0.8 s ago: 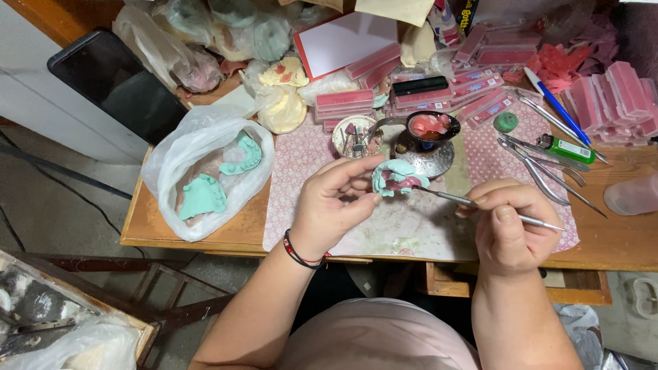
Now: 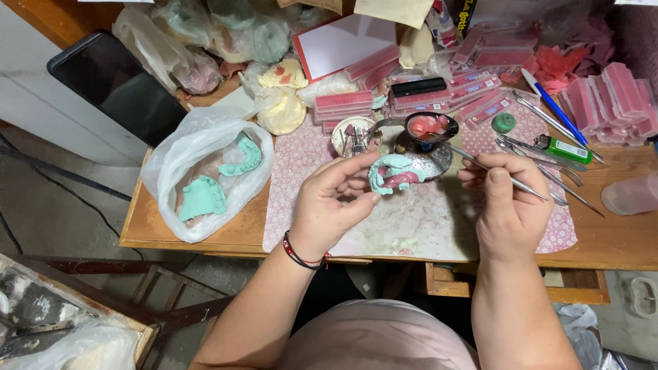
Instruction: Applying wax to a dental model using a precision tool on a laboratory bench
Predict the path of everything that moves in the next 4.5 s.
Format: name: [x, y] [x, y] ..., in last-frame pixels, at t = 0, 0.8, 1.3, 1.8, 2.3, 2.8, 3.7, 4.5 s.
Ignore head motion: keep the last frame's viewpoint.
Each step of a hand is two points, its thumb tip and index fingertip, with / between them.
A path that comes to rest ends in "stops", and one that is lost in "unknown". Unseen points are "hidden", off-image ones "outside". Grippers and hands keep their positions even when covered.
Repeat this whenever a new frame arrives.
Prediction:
green dental model with pink wax: [396, 174] [391, 172] [391, 172] [391, 172] [393, 174] [393, 173] [371, 167] [354, 159]
metal wax carving tool: [496, 173] [481, 205] [471, 207] [482, 206] [472, 204] [518, 194] [520, 175] [519, 204]
left hand: [378, 197]/[376, 158] [378, 197]/[374, 154] [378, 197]/[375, 153] [379, 198]/[374, 154] [379, 199]/[375, 157] [378, 196]/[374, 153] [357, 186]/[346, 136] [351, 184]/[327, 127]
right hand: [496, 168]/[486, 161] [488, 207]/[474, 197] [482, 212]/[466, 202] [489, 207]/[475, 197] [478, 207]/[464, 195] [526, 196]/[508, 187] [560, 155]/[533, 172] [534, 174]/[509, 203]

